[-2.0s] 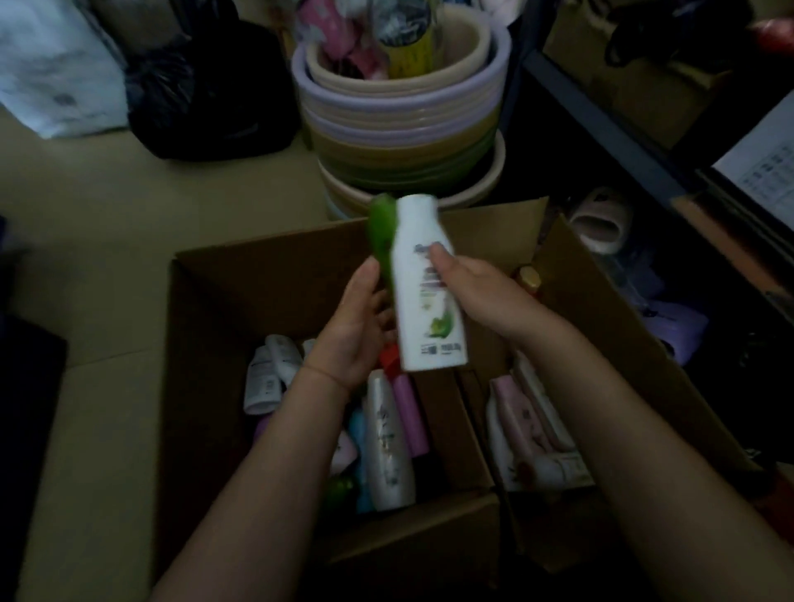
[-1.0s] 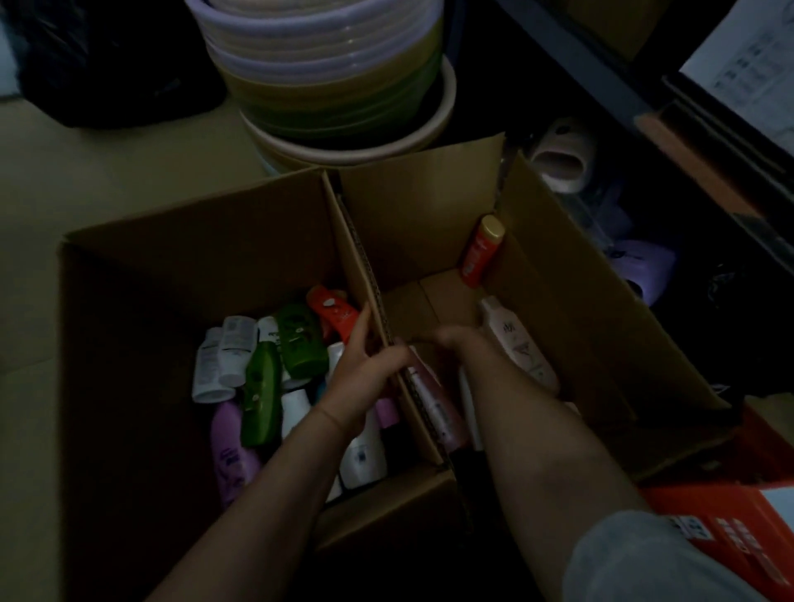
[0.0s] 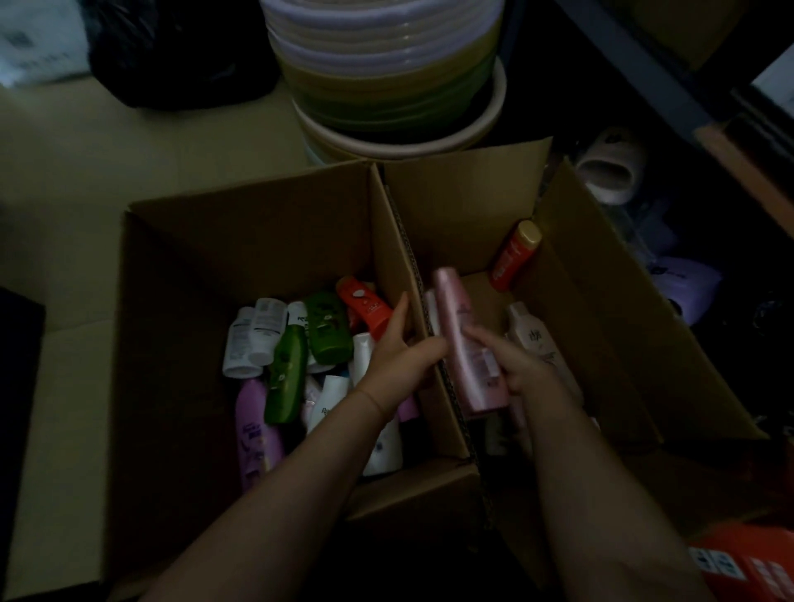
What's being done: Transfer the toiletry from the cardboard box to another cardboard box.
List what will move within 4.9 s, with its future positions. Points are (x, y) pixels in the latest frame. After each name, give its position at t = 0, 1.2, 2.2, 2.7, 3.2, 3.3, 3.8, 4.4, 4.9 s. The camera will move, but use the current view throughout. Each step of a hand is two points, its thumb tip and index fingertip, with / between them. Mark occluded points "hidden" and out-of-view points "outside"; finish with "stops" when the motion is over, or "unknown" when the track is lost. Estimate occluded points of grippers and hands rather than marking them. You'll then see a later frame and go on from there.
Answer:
dark pink bottle: (469, 341) (338, 321) stops
light pink bottle: (510, 377) (510, 377) (491, 385) (462, 359) (465, 382) (466, 365) (504, 232) (325, 414) (309, 387)
white Rocien bottle with brown picture: (479, 367) (479, 367) (479, 367) (485, 347) (468, 337) (475, 330) (410, 243) (236, 467) hidden
left hand: (446, 343)/(414, 291) (468, 307)/(409, 268) (451, 314)/(408, 267) (449, 316)/(408, 269) (451, 319)/(409, 269) (449, 317)/(407, 268) (396, 270)/(398, 284) (305, 308)/(303, 302) (501, 274)/(473, 277)
right hand: (456, 332)/(455, 346) (502, 236)/(488, 242) (468, 363)/(511, 359) (438, 353)/(463, 371) (436, 368)/(439, 381) (444, 354)/(445, 371) (511, 187)/(477, 203) (342, 283)/(330, 290) (542, 324)/(552, 341)

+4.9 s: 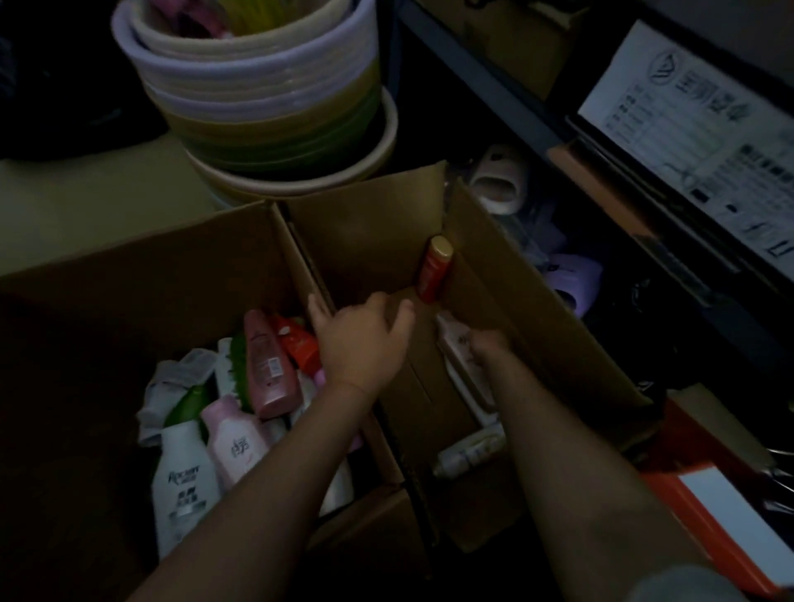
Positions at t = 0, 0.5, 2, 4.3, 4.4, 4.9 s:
beige bottle: (463, 357) (433, 385) hidden (171, 399) stops
white Rocien bottle: (469, 395) (465, 374) (404, 406) (234, 325) stops
white and gold Pantene bottle: (471, 452) (471, 452) (471, 452) (417, 427) (430, 403) (248, 363)
left hand: (408, 298)/(387, 302) (416, 292)/(397, 326) (406, 292)/(399, 327) (382, 390)/(341, 338) (386, 389)/(339, 339) (207, 325)/(209, 320)
right hand: (465, 332)/(478, 346) (431, 386)/(489, 369) (382, 383)/(386, 392) (402, 432)/(423, 437) (385, 372)/(405, 384) (341, 243)/(326, 251)

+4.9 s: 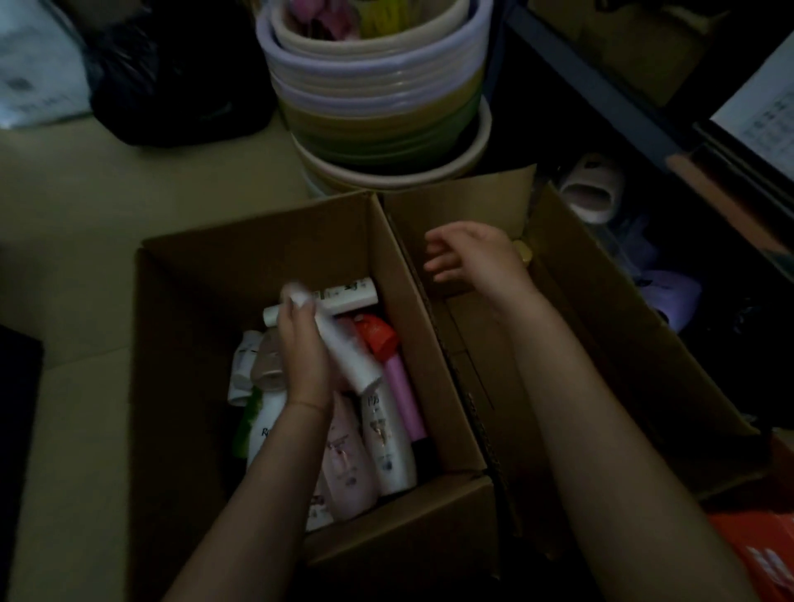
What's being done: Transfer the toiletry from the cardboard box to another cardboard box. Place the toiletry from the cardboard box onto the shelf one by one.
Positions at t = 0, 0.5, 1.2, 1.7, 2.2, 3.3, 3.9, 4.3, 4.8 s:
open cardboard box: (298, 391) (298, 391) (298, 391) (298, 391) (298, 391) (292, 416) outside hidden hidden
white and gold Pantene bottle: (335, 339) outside stops
red bottle with gold cap: (520, 254) (509, 269) (488, 273) (344, 265) (284, 349) outside stops
left hand: (314, 297)/(309, 294) (437, 298)/(397, 251) (435, 301)/(398, 250) (306, 321)/(324, 339) (270, 312)/(242, 277) (140, 454)/(119, 503) unknown
right hand: (442, 233)/(428, 240) (510, 267)/(526, 246) (498, 265)/(505, 252) (371, 256)/(383, 252) (405, 309)/(402, 273) (419, 392)/(443, 423) outside unknown

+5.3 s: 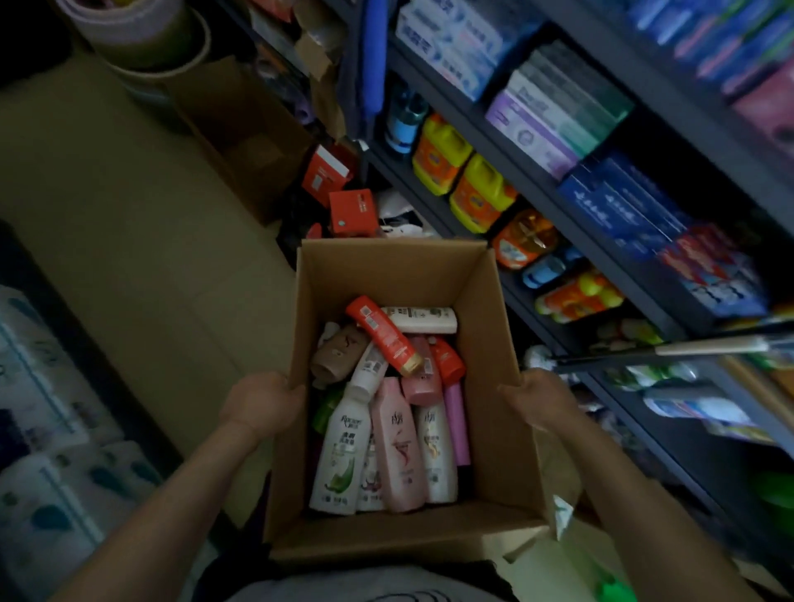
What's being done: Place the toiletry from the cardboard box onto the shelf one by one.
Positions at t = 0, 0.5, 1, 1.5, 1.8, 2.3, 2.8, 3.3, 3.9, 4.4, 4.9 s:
open cardboard box: (399, 395) (564, 484) (584, 490) (592, 488) (585, 478) (581, 481) (630, 487) stops
light pink bottle: (398, 444) (398, 444) (398, 444) (398, 444) (572, 498) (608, 500) outside hidden hidden outside outside
left hand: (302, 382)/(286, 408) (486, 495)/(484, 527) (521, 516)/(512, 539) (530, 497)/(507, 498) (514, 490)/(502, 491) (520, 485)/(498, 484) outside unknown
right hand: (497, 385)/(511, 408) (646, 463)/(657, 483) (659, 455)/(676, 471) (648, 462)/(653, 467) (557, 515)/(567, 486) (586, 500)/(585, 478) outside unknown

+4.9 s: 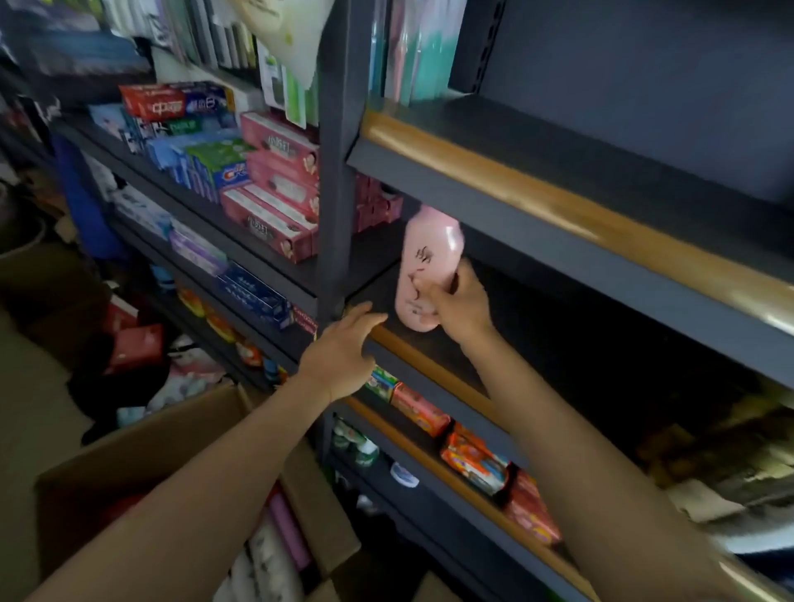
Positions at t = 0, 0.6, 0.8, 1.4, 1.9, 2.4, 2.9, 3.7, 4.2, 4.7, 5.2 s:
light pink bottle: (428, 268) (426, 239) stops
white and gold Pantene bottle: (197, 536) (197, 536) (197, 536) (197, 536) (205, 533) (184, 544) (125, 429) (565, 70) (481, 28) (485, 28) (488, 28)
left hand: (369, 352)/(387, 309) (373, 356)/(387, 315) (373, 355)/(387, 310) outside/(79, 601) outside/(94, 588) outside/(101, 594) (105, 417)/(116, 418) (460, 201)/(474, 118) (446, 201)/(462, 123) (448, 197)/(466, 119) (292, 302)/(310, 287)
right hand: (416, 282)/(434, 265) (416, 244)/(434, 238) (419, 260)/(455, 247) (254, 547)/(247, 557) (187, 552)/(190, 561) (158, 551)/(165, 561) (160, 468)/(107, 522) (546, 110)/(576, 28) (457, 79)/(478, 67) (452, 79)/(470, 74) (322, 190)/(323, 184)

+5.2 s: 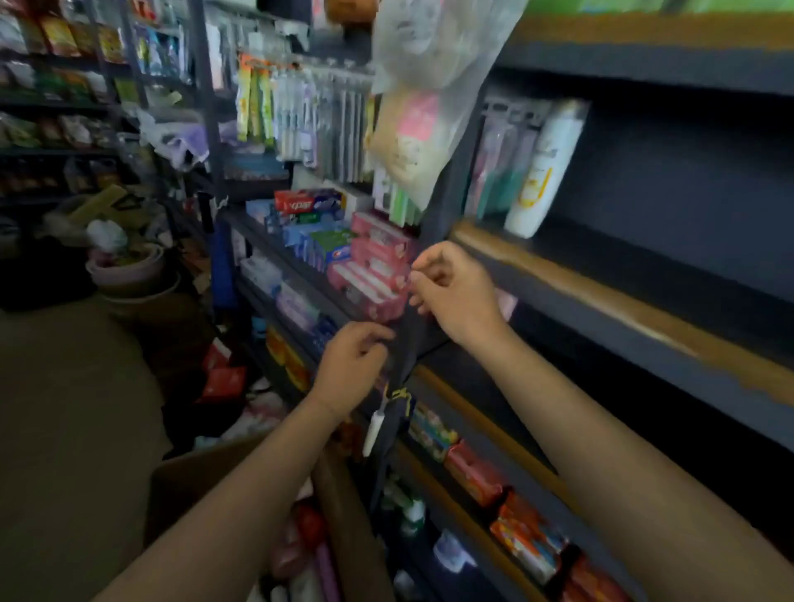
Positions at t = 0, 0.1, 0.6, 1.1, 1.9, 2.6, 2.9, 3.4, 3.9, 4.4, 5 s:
white Rocien bottle with green picture: outside outside outside outside outside (339, 456) (459, 396) (531, 389) (529, 356) (525, 348) (504, 370)
left hand: (381, 351)/(396, 341) (308, 425)/(322, 420) outside outside outside (337, 428)/(343, 427) (457, 379)/(465, 364) (463, 440)/(477, 398) (454, 436)/(474, 398) (456, 434)/(479, 394) (213, 571)/(214, 558)
right hand: (418, 275)/(421, 271) (360, 359)/(362, 361) outside outside outside (347, 428)/(331, 424) (441, 424)/(453, 383) (516, 406)/(539, 383) (514, 361)/(534, 351) (512, 373)/(543, 360) (319, 539)/(308, 542)

